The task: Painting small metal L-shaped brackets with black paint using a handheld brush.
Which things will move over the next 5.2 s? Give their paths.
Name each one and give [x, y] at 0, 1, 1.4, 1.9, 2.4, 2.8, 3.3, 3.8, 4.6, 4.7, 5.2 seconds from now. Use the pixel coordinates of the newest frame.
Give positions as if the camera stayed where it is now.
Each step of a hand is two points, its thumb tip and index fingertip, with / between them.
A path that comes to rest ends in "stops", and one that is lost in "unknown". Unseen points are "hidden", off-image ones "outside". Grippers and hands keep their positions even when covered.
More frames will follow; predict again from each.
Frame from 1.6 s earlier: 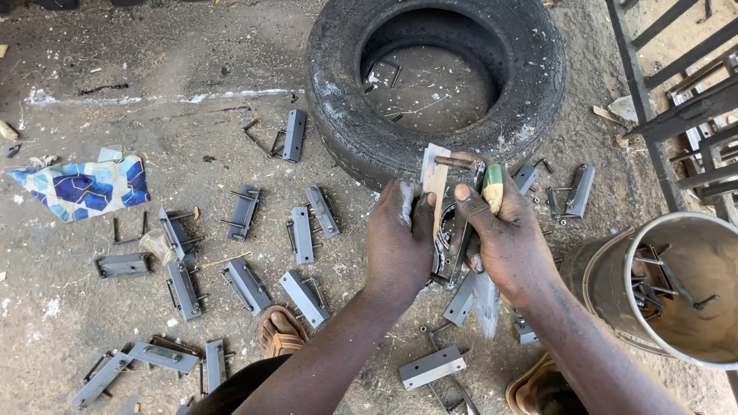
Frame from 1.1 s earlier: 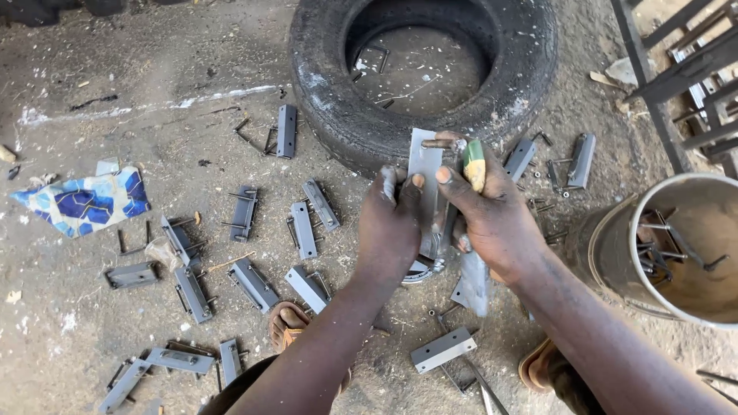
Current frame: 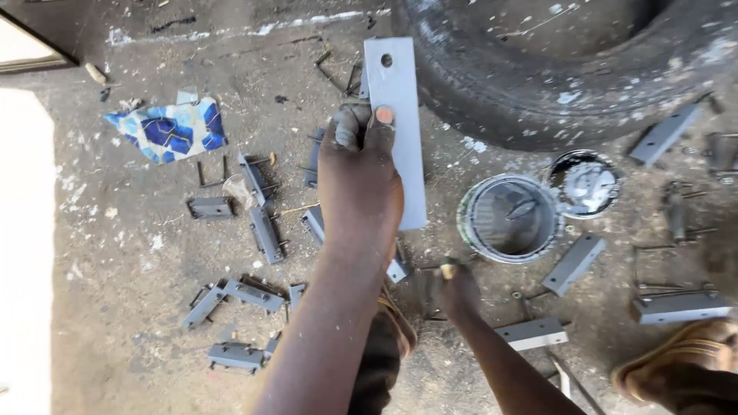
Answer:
paintbrush with green and yellow handle: [450, 282] [692, 270] [712, 248] [669, 249] [671, 241] [662, 240] [651, 242] [657, 232] [658, 228] [650, 226] [631, 237]
grey L-shaped metal bracket: [395, 134] [488, 138] [553, 154] [549, 150] [562, 151] [552, 153] [559, 150] [571, 148] [430, 264] [433, 262] [438, 271]
grey L-shaped metal bracket: [394, 269] [394, 269] [394, 269] [394, 269] [394, 269] [394, 269] [394, 269] [394, 269] [394, 269] [394, 269] [380, 244]
flat metal bar with two bolts: hidden [621, 175] [618, 160] [598, 160] [587, 154] [586, 149] [589, 151] [572, 145] [431, 262] [434, 261] [444, 271]
left hand: [381, 112]/[388, 135] [485, 117]/[481, 124] [570, 132]/[570, 139] [560, 137]/[562, 144] [567, 141]/[562, 145] [564, 139]/[557, 142] [572, 134]/[568, 141] [581, 125]/[583, 143] [439, 275]/[437, 275] [436, 270]/[435, 264] [395, 245]/[364, 260]
right hand: [436, 266]/[452, 268] [661, 190]/[645, 192] [673, 165]/[653, 183] [639, 168]/[614, 182] [616, 178]/[604, 177] [597, 185]/[594, 185] [612, 165]/[599, 187] [585, 166]/[611, 173] [596, 212]/[609, 240] [593, 215]/[606, 240] [582, 228]/[587, 240]

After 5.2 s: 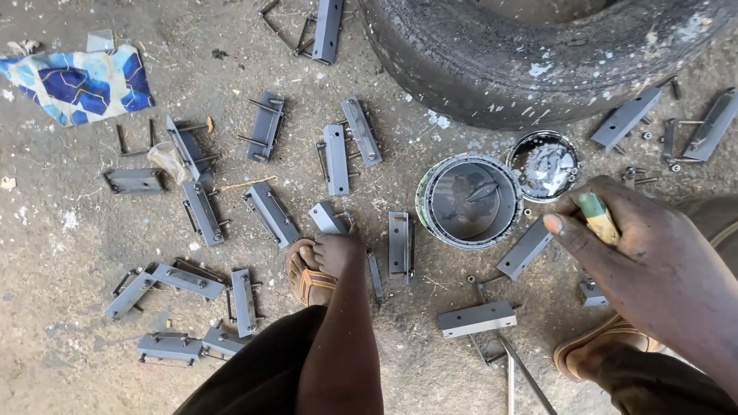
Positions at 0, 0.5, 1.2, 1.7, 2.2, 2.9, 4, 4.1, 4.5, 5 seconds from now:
paintbrush with green and yellow handle: [605, 231] [529, 233] [531, 275] [543, 264] [577, 274] [597, 295] [581, 283] [611, 291] [635, 318] [659, 312]
grey L-shaped metal bracket: [332, 227] [345, 221] [514, 274] [542, 261] [568, 239] [655, 253] outside outside hidden hidden
flat metal bar with two long bolts: [348, 221] [385, 233] [599, 301] [600, 273] [710, 325] hidden outside outside hidden hidden
left hand: [355, 224]/[321, 240] [340, 232]/[343, 223] [428, 225]/[429, 207] [443, 214]/[443, 214] [448, 191]/[447, 189] [464, 169]/[472, 179] [471, 174]/[459, 159] [479, 204]/[458, 178] [531, 171]/[507, 145] [503, 146]/[498, 153]
right hand: [553, 218]/[557, 231] [506, 241]/[497, 243] [477, 221]/[485, 225] [505, 193]/[500, 204] [537, 195]/[514, 222] [577, 184]/[533, 229] [646, 172]/[580, 187] [672, 152]/[620, 202] [573, 223]/[556, 277] [603, 215]/[568, 260]

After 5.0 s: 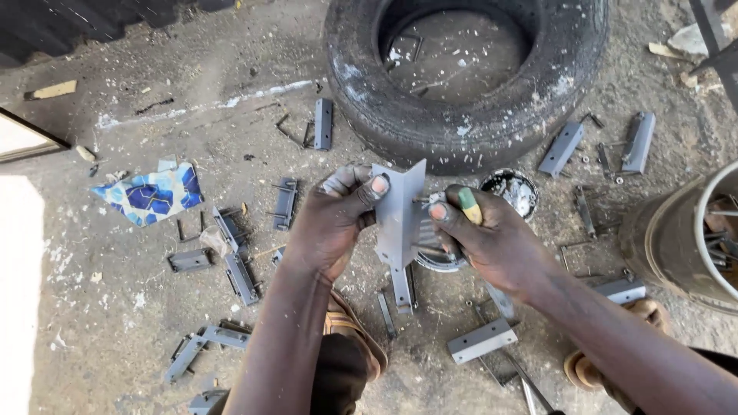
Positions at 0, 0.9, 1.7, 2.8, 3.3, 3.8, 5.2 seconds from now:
paintbrush with green and yellow handle: [488, 254] [492, 256] [512, 247] [494, 224] [484, 219] [492, 267] [531, 221]
grey L-shaped metal bracket: [398, 213] [404, 209] [469, 143] [402, 216] [433, 201] [428, 218] [340, 226]
flat metal bar with two long bolts: [442, 222] [459, 211] [521, 176] [455, 208] [461, 207] [456, 229] [496, 187]
left hand: [383, 180]/[386, 184] [380, 171]/[376, 174] [451, 229]/[400, 176] [397, 199]/[390, 191] [431, 207]/[420, 205] [434, 214]/[424, 207] [334, 230]/[333, 225]
right hand: [439, 205]/[439, 236] [467, 210]/[451, 226] [520, 167]/[499, 186] [451, 219]/[445, 222] [455, 219]/[470, 208] [437, 221]/[434, 237] [535, 163]/[498, 189]

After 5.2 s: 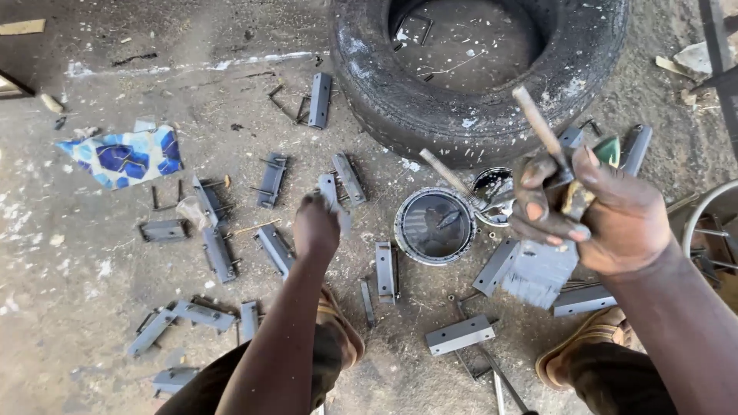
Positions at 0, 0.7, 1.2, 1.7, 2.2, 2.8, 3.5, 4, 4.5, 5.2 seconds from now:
paintbrush with green and yellow handle: [565, 225] [539, 228] [489, 253] [506, 257] [548, 243] [570, 231] [562, 228] [538, 227] [560, 215] [568, 206]
grey L-shaped metal bracket: [385, 269] [385, 269] [385, 269] [375, 248] [441, 195] hidden hidden [590, 176] [575, 179] hidden
grey L-shaped metal bracket: [333, 210] [323, 241] stops
flat metal bar with two bolts: [391, 270] [391, 270] [391, 270] [377, 249] [421, 192] outside [664, 156] [527, 173] [515, 170] [483, 133]
flat metal bar with two long bolts: [530, 184] [519, 193] [447, 232] [479, 232] [502, 213] [537, 186] [544, 189] [534, 186] [552, 174] [542, 170]
left hand: [327, 214]/[326, 208] [368, 162]/[395, 158] [362, 238]/[374, 222] [387, 277]/[385, 272] [364, 205]/[367, 206] [414, 159]/[448, 165] [436, 149]/[452, 164] [427, 158]/[449, 182] [439, 170]/[461, 194] [388, 133]/[423, 162]
right hand: [578, 163]/[533, 186] [562, 145]/[529, 179] [445, 220]/[458, 234] [481, 217]/[469, 218] [495, 197]/[483, 200] [545, 160]/[521, 170] [545, 157]/[545, 163] [544, 151]/[531, 162] [578, 120]/[548, 151] [541, 174]/[535, 172]

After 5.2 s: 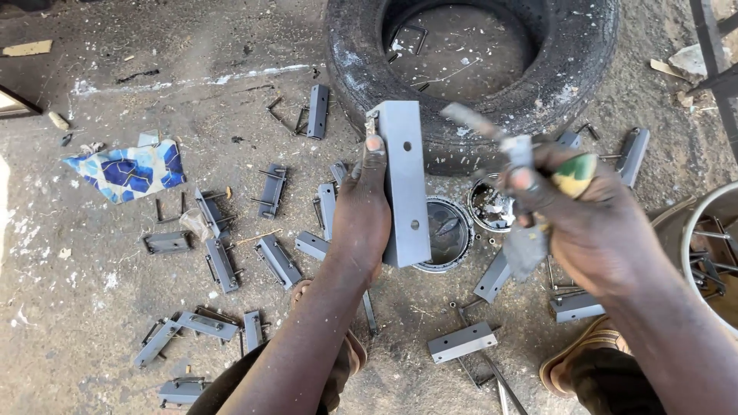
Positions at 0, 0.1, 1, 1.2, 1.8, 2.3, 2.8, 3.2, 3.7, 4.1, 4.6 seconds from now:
paintbrush with green and yellow handle: [548, 213] [573, 207] [526, 232] [523, 231] [506, 253] [480, 266] [484, 266] [493, 265] [549, 262] [547, 266] [538, 268]
grey L-shaped metal bracket: [401, 183] [372, 177] [418, 190] [382, 180] hidden hidden hidden hidden [451, 201] [474, 204] hidden
flat metal bar with two bolts: [375, 173] [345, 175] [389, 193] [356, 186] [314, 200] hidden hidden hidden [423, 189] [452, 187] [481, 189]
flat metal bar with two long bolts: [521, 179] [547, 164] [514, 187] [513, 186] [504, 207] [482, 213] [475, 213] [487, 212] [525, 221] [520, 225] [507, 225]
left hand: [370, 145]/[408, 172] [356, 147]/[388, 181] [420, 175]/[436, 157] [398, 164]/[412, 148] [365, 163]/[396, 164] [341, 159]/[371, 149] [357, 159]/[382, 155] [364, 159]/[383, 155] [379, 153]/[407, 168] [396, 173]/[419, 158] [401, 163]/[425, 167]
right hand: [521, 182]/[515, 181] [554, 162]/[554, 172] [530, 163]/[504, 168] [538, 160]/[496, 171] [529, 165]/[500, 213] [496, 176]/[471, 224] [481, 194]/[455, 217] [499, 189]/[479, 216] [546, 164]/[539, 189] [531, 171]/[527, 196] [521, 172]/[517, 202]

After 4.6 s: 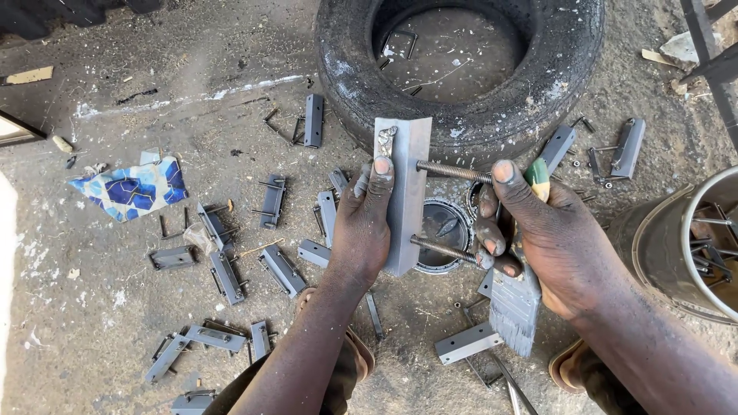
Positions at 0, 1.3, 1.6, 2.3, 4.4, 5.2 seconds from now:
paintbrush with green and yellow handle: [522, 259] [506, 271] [507, 271] [481, 253] outside [507, 327]
grey L-shaped metal bracket: [402, 194] [409, 202] [413, 197] [428, 206] [395, 273] [395, 273]
grey L-shaped metal bracket: [469, 342] [469, 342] [469, 342] [469, 342] [482, 327] [428, 309]
flat metal bar with two bolts: [383, 182] [396, 197] [387, 191] [402, 192] [389, 274] [389, 274]
flat metal bar with two long bolts: [490, 219] [462, 235] [472, 222] [447, 217] [402, 271] [402, 271]
left hand: [384, 165]/[409, 167] [395, 184]/[409, 185] [380, 179]/[405, 189] [404, 172]/[417, 174] [474, 341]/[460, 318] [436, 330]/[422, 314]
right hand: [500, 167]/[499, 196] [482, 196]/[462, 223] [496, 182]/[441, 204] [442, 210]/[438, 213] outside/[726, 209] [467, 318]/[474, 313]

